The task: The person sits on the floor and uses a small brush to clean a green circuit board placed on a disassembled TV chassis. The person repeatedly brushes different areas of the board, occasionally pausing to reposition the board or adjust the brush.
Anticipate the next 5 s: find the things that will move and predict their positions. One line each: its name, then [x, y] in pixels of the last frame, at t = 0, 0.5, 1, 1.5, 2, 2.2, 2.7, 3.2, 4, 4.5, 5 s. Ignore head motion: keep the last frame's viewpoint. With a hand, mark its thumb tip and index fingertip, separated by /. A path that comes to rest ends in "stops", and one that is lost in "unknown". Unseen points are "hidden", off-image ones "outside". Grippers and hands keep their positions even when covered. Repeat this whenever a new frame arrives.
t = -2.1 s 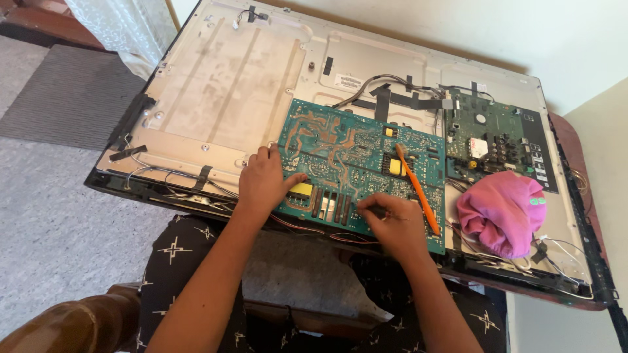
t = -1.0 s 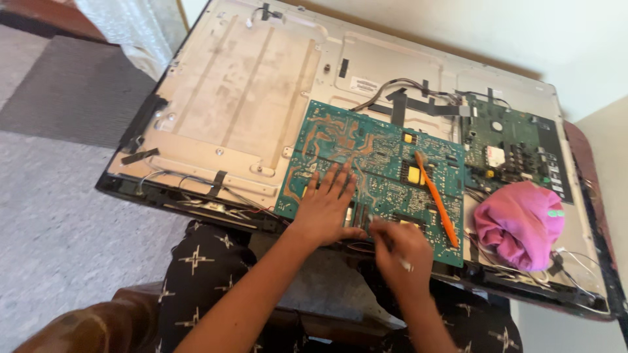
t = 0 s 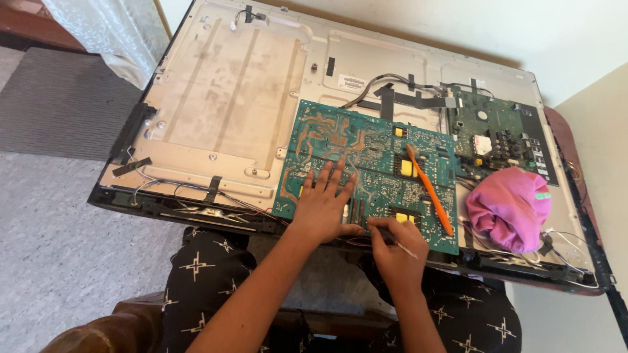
thin metal tool: [397, 244] [402, 237] [403, 226] [404, 218] [406, 219] [406, 238] [404, 222] [400, 223] [387, 228] [385, 228] [391, 243]
right hand: [371, 225]/[373, 218] [374, 224]/[375, 217] [375, 213]/[377, 208] [375, 207]/[376, 202] [377, 212]/[378, 207] [377, 222]/[382, 211] [373, 211]/[376, 206] [372, 212]/[376, 206] [369, 220]/[372, 212] [369, 219]/[372, 212] [368, 226]/[370, 218]

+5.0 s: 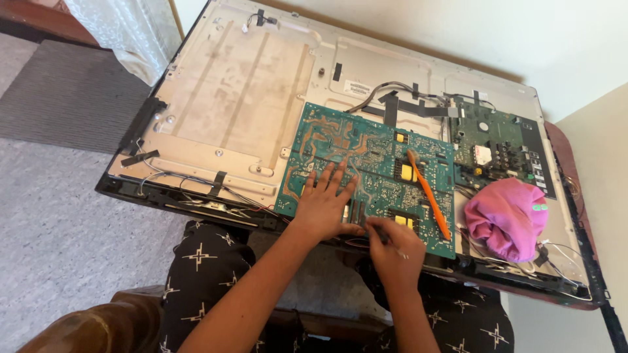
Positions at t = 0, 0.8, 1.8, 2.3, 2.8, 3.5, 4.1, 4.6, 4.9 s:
thin metal tool: [391, 244] [387, 224] [383, 234] [386, 230] [386, 248] [386, 229] [388, 229] [390, 223] [388, 243]
right hand: [369, 226]/[371, 219] [371, 214]/[373, 208] [368, 219]/[368, 215] [368, 216]/[369, 207] [367, 228]/[368, 221] [367, 220]/[369, 215] [368, 216]/[369, 211] [370, 212]/[371, 206] [367, 226]/[368, 221]

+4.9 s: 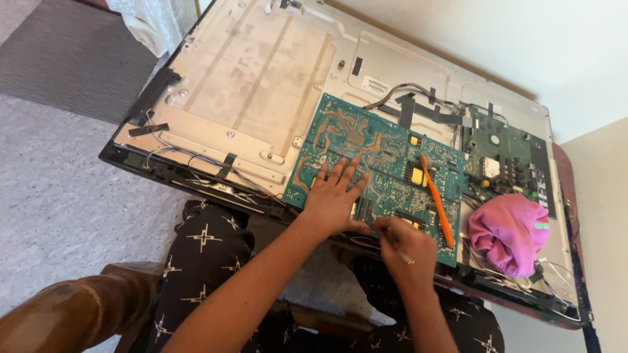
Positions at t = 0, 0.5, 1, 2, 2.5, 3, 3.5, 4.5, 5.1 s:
orange toothbrush: [438, 199] [438, 199] [438, 199] [438, 199] [433, 191] [446, 201] [421, 217] [403, 245] [426, 215]
thin metal tool: [396, 246] [395, 239] [395, 235] [463, 234] [449, 210] [479, 227] hidden hidden [469, 223]
left hand: [368, 233]/[366, 174] [368, 235]/[365, 175] [368, 234]/[365, 174] [367, 233]/[365, 173] [368, 227]/[363, 172] [374, 193]/[362, 168] [362, 190]/[354, 160] [367, 199]/[361, 167] [316, 144]/[288, 111]
right hand: [377, 227]/[378, 222] [378, 225]/[378, 221] [377, 222]/[378, 219] [427, 216]/[428, 208] [445, 211]/[454, 203] [464, 214]/[459, 208] [440, 236]/[434, 226] [429, 255]/[425, 240] [455, 233]/[447, 226]

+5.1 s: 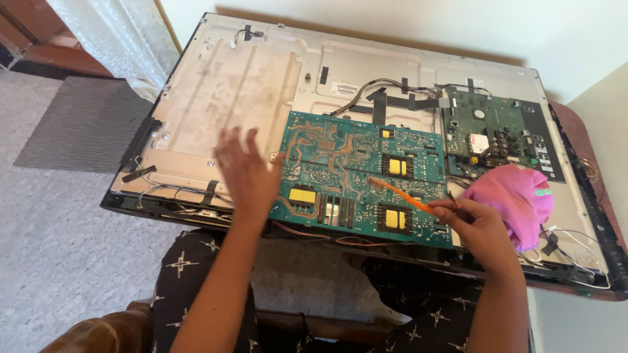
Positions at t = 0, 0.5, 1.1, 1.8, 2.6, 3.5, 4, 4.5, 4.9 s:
orange toothbrush: [410, 200] [414, 195] [431, 184] [413, 183] [394, 190] stops
thin metal tool: [452, 200] [449, 198] [460, 203] [431, 202] [396, 219] [376, 234] [377, 240] [374, 232] [373, 232]
left hand: [285, 154]/[252, 129] [275, 166]/[252, 165] [287, 172]/[253, 156] [297, 181]/[260, 155] [348, 230]/[342, 184] [346, 229]/[342, 185] [346, 229]/[342, 184] [348, 228]/[344, 183] [265, 169]/[234, 147]
right hand: [439, 214]/[433, 208] [437, 208]/[435, 200] [443, 196]/[445, 189] [421, 196]/[422, 185] [373, 209]/[372, 199] [357, 222]/[360, 215] stops

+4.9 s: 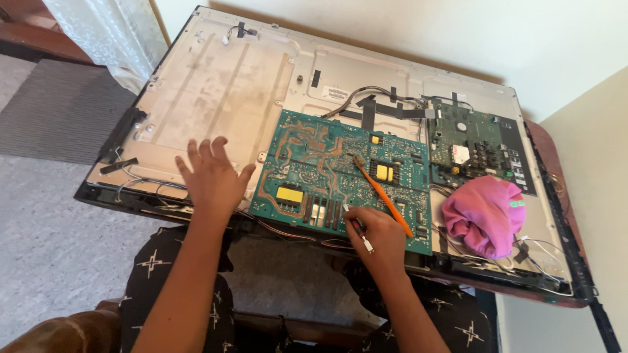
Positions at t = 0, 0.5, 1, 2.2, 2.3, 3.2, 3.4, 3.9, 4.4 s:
thin metal tool: [360, 232] [365, 237] [375, 229] [372, 219] [372, 225] [366, 223] [365, 227] [362, 234] [361, 222]
left hand: [255, 167]/[224, 143] [264, 176]/[240, 155] [332, 222]/[317, 176] stops
right hand: [348, 221]/[348, 216] [348, 224]/[348, 219] [350, 218]/[351, 210] [349, 209]/[350, 202] [348, 212]/[349, 206] [348, 211]/[348, 205] [346, 214]/[346, 208] [345, 217]/[345, 212] [344, 210]/[346, 205]

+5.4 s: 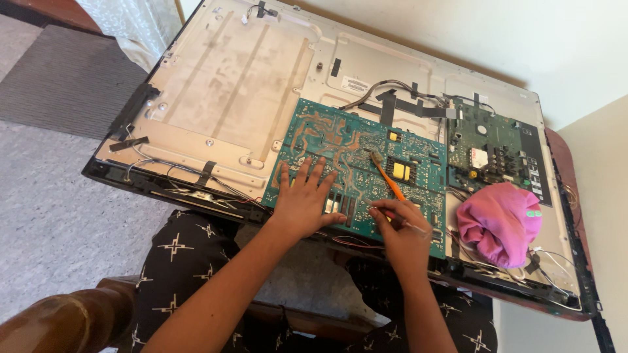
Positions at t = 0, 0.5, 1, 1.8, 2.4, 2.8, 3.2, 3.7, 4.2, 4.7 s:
orange toothbrush: [396, 191] [396, 191] [396, 191] [396, 191] [396, 191] [396, 191] [396, 191] [417, 207] [390, 228] [422, 207]
thin metal tool: [402, 222] [395, 227] [391, 232] [392, 234] [395, 221] [396, 216] hidden hidden hidden hidden
left hand: [345, 219]/[332, 170] [345, 219]/[333, 170] [345, 219]/[333, 170] [345, 217]/[332, 169] [345, 217]/[334, 169] [345, 217]/[333, 169] [346, 216]/[333, 167] [340, 187]/[328, 153] [337, 181]/[329, 151] [337, 182]/[331, 153]
right hand: [371, 211]/[375, 203] [372, 216]/[368, 207] [366, 216]/[368, 207] [366, 219]/[366, 209] [369, 209]/[369, 201] [375, 202]/[374, 194] [420, 206]/[427, 191] [427, 225]/[425, 210] [408, 247]/[401, 229] [425, 228]/[428, 211]

